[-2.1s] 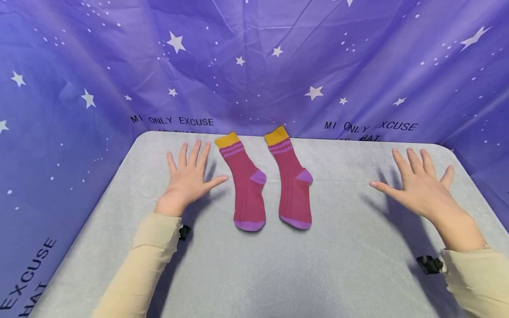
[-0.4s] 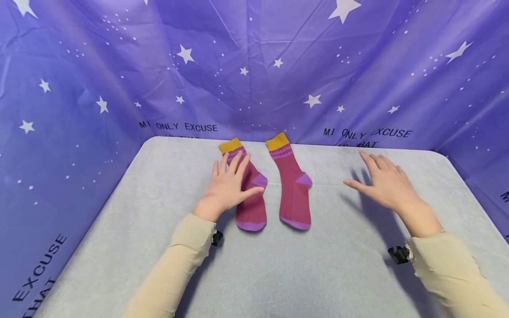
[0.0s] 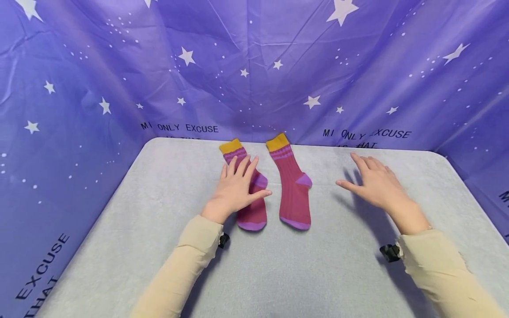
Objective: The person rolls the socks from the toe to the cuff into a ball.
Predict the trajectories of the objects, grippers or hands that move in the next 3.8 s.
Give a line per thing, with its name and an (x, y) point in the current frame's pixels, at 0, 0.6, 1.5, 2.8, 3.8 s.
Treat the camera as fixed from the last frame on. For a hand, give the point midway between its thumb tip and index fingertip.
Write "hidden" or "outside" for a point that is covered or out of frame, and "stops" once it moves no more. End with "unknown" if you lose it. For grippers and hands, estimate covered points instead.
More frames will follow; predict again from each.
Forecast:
right hand: (350, 167) (339, 170) (323, 173) (298, 162) (292, 156)

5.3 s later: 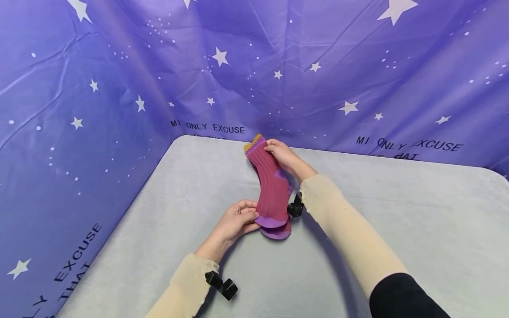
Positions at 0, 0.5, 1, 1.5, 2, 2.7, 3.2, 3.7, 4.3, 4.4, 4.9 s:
magenta sock with yellow cuff: (273, 183) (271, 184) (274, 186) (274, 190) (275, 189) (274, 193) (273, 201) stops
magenta sock with yellow cuff: (276, 231) (276, 231) (276, 231) (276, 231) (276, 193) (274, 196) (273, 204) stops
left hand: (263, 213) (265, 212) (267, 217) (268, 224) (272, 234) (269, 233) (267, 228) (269, 219) (269, 232) (269, 234) (267, 239)
right hand: (266, 149) (274, 164) (286, 174) (292, 182) (286, 235) (288, 235) (288, 233) (289, 222) (291, 230) (290, 231) (291, 240)

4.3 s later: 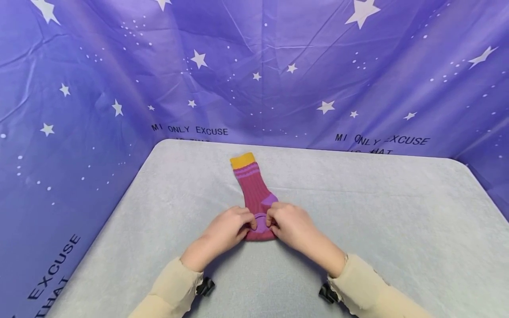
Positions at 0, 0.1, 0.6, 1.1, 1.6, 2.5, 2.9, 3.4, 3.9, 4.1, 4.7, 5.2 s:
magenta sock with yellow cuff: (257, 200) (257, 200) (257, 200) (257, 199) (254, 208) (256, 207) (255, 207) (255, 207) (254, 205) (253, 210) (254, 218) (254, 217)
magenta sock with yellow cuff: (257, 202) (257, 202) (257, 202) (257, 202) (255, 211) (256, 211) (256, 211) (256, 211) (255, 210) (254, 215) (254, 222) (254, 221)
left hand: (254, 231) (254, 233) (253, 238) (249, 234) (245, 236) (248, 226) (251, 229) (251, 234) (249, 230) (247, 237) (247, 240) (246, 232)

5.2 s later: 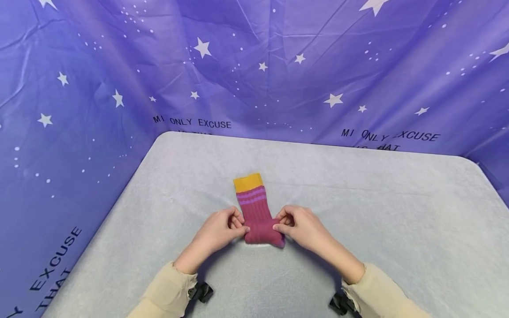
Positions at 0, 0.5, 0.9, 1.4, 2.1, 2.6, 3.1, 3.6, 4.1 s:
magenta sock with yellow cuff: (257, 214) (257, 213) (258, 211) (256, 207) (253, 205) (253, 203) (251, 200) (253, 197) (252, 194)
magenta sock with yellow cuff: (258, 217) (258, 216) (258, 215) (256, 211) (253, 208) (253, 205) (251, 202) (253, 199) (252, 195)
left hand: (249, 229) (253, 231) (255, 232) (252, 222) (245, 209) (248, 209) (249, 202) (251, 204) (248, 195)
right hand: (279, 226) (276, 228) (276, 233) (271, 223) (269, 211) (267, 199) (263, 212) (264, 202) (264, 192)

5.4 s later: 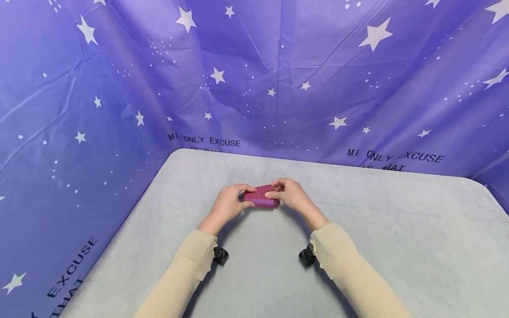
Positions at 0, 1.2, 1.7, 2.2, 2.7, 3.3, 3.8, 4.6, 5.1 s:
magenta sock with yellow cuff: (262, 197) (260, 193) (263, 193) (268, 191) (270, 184) (289, 192) (296, 196) (295, 202) (298, 207)
magenta sock with yellow cuff: (262, 197) (260, 193) (263, 193) (268, 191) (270, 184) (289, 192) (296, 196) (295, 202) (298, 207)
left hand: (258, 198) (257, 189) (263, 191) (265, 192) (270, 182) (289, 190) (294, 195) (296, 199) (297, 207)
right hand: (272, 191) (269, 190) (270, 190) (276, 187) (301, 185) (309, 193) (314, 197) (321, 195) (324, 191)

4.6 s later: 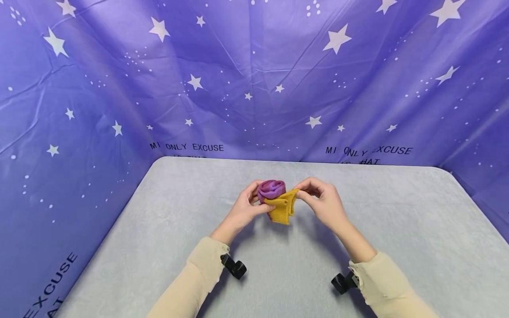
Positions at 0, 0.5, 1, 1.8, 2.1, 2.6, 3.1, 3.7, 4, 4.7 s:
magenta sock with yellow cuff: (276, 200) (278, 204) (279, 210) (280, 214) (281, 217) (282, 217) (277, 214) (276, 214) (272, 211) (274, 209)
magenta sock with yellow cuff: (276, 200) (278, 204) (279, 210) (280, 214) (281, 217) (282, 217) (277, 214) (276, 214) (272, 211) (274, 209)
left hand: (277, 197) (277, 204) (280, 213) (286, 215) (287, 213) (289, 219) (283, 213) (277, 213) (272, 206) (273, 202)
right hand: (299, 192) (302, 187) (292, 196) (298, 192) (290, 201) (296, 201) (293, 206) (293, 202) (287, 208) (282, 205)

